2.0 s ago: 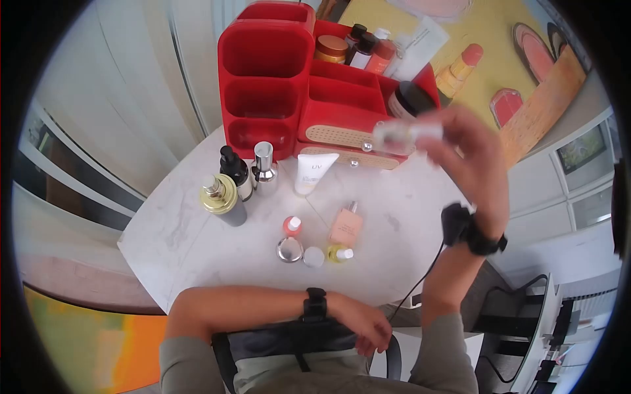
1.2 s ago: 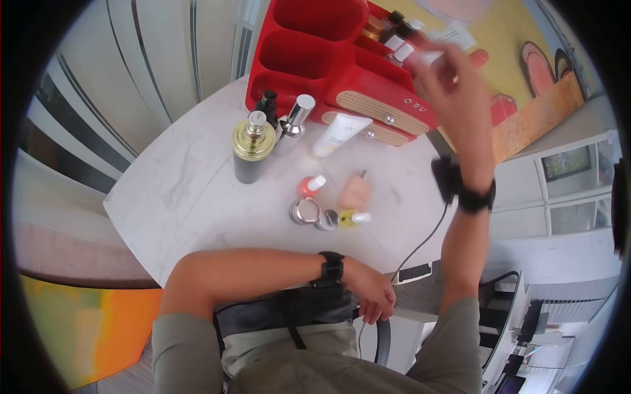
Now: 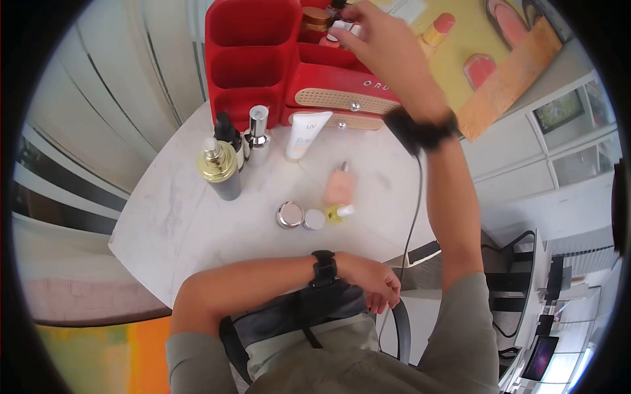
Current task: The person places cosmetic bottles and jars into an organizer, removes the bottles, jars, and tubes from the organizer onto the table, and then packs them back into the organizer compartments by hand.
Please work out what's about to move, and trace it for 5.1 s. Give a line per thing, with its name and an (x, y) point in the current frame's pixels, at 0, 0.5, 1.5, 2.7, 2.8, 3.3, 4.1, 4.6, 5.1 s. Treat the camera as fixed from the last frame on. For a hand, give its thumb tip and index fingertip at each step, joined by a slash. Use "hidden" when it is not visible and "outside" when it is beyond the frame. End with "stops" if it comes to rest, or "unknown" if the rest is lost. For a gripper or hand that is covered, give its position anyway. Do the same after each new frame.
yellow nail polish bottle with white cap: (339, 213) (358, 193) (313, 33) stops
larger round jar with shiny silver lid: (290, 215) (290, 215) (286, 217) (314, 55) stops
small round jar with flat silver lid: (314, 220) (314, 220) (314, 220) (314, 220) (314, 220) (377, 61) (339, 65) stops
dark pump bottle with gold top: (220, 168) (220, 168) (220, 168) (220, 168) (220, 168) (220, 168) (220, 168) (220, 168) (209, 181)
left hand: (398, 301)/(388, 307) (397, 303)/(388, 309) (397, 303)/(386, 309) (395, 304)/(384, 308) (395, 304)/(385, 309) (396, 303)/(384, 309) (387, 319)/(381, 318) (200, 169)/(164, 138) (226, 184)/(193, 172)
right hand: (335, 29)/(346, 13) (364, 201)/(357, 184) (299, 241)/(292, 212) (321, 158)/(330, 130) (316, 238)/(309, 214) (374, 70)/(386, 49) (318, 203)/(312, 186) (266, 267)/(266, 267) (266, 265)/(264, 267)

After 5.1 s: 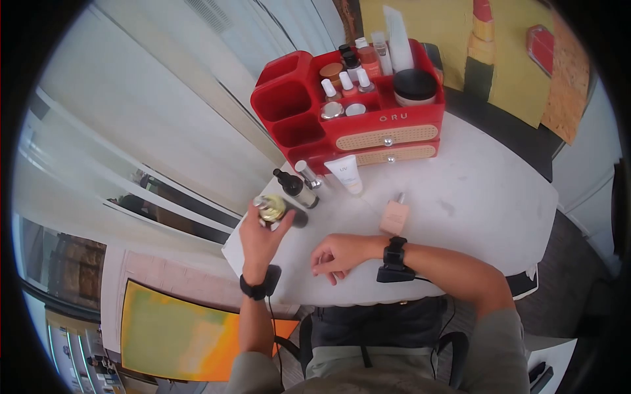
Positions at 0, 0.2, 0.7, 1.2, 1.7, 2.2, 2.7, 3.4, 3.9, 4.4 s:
dark pump bottle with gold top: (279, 211) (230, 205) (255, 130) (278, 134) (286, 135) stops
white UV sunscreen tube: (346, 173) (346, 173) (346, 173) (346, 173) (346, 173) (350, 178) (286, 126) (312, 138) stops
dark bottle with black cap and pale label: (296, 188) (296, 188) (296, 188) (296, 188) (296, 188) (296, 188) (296, 188) (296, 188) (243, 111) (286, 112)
left hand: (290, 213)/(269, 205) (233, 202)/(209, 193) (266, 136)/(244, 121) (286, 147)/(271, 122) (289, 148)/(273, 123) (349, 177)/(346, 163) (283, 122)/(272, 115) (290, 180)/(281, 165) (232, 97)/(219, 95) (280, 106)/(276, 103)

